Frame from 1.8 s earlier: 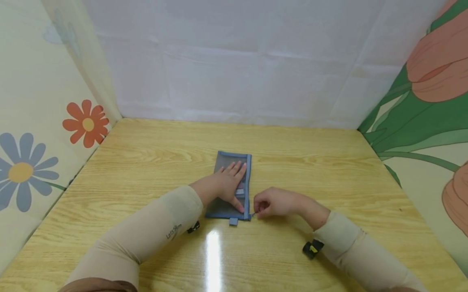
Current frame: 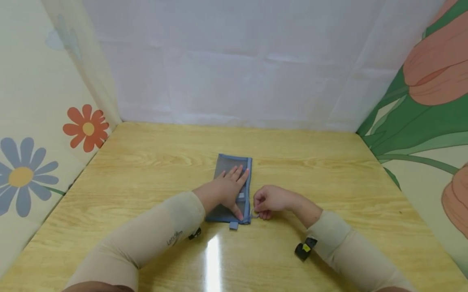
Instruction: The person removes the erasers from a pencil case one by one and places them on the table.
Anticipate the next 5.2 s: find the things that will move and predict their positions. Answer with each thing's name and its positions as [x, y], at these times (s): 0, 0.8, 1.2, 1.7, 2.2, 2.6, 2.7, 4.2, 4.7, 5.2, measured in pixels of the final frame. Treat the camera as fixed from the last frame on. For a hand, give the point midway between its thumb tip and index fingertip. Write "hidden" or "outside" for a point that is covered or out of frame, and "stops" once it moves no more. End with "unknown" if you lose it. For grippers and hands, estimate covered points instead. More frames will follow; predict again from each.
right hand: [249, 211] [249, 203] [251, 196] [250, 196] [251, 187] [252, 181] [252, 180] [252, 168] [253, 165] [253, 163]

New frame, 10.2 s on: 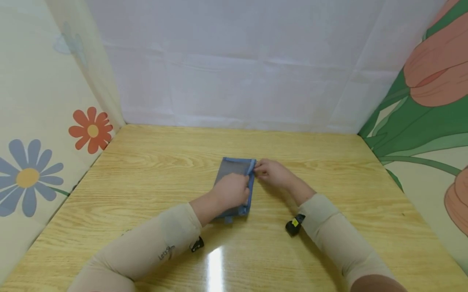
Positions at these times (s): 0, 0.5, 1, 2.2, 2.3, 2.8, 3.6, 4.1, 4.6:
left hand: [241, 182] [240, 182] [230, 197] [222, 178] [221, 179] [219, 179] stops
right hand: [247, 175] [247, 177] [248, 178] [249, 179] [250, 178] [248, 175] [246, 168] [238, 172] [234, 174]

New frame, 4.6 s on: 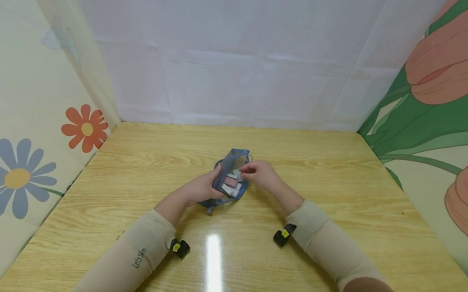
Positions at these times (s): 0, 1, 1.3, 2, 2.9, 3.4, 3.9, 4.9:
pale green eraser: [233, 176] [232, 175] [233, 175] [233, 176] [237, 175] [249, 166] [267, 159] [280, 163]
right hand: [232, 173] [227, 177] [228, 176] [229, 175] [233, 175] [245, 166] [263, 160] [277, 163]

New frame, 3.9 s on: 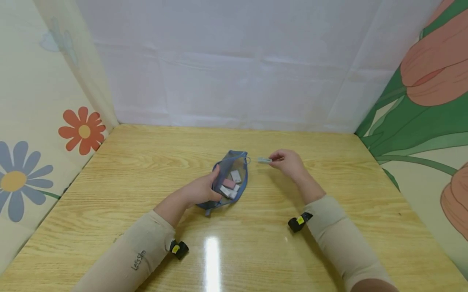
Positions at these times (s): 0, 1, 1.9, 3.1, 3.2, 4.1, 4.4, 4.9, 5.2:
pale green eraser: [265, 161] [278, 164] [276, 167] hidden hidden [276, 168] stops
right hand: [261, 161] [276, 164] [273, 168] [248, 167] [244, 169] [223, 185] stops

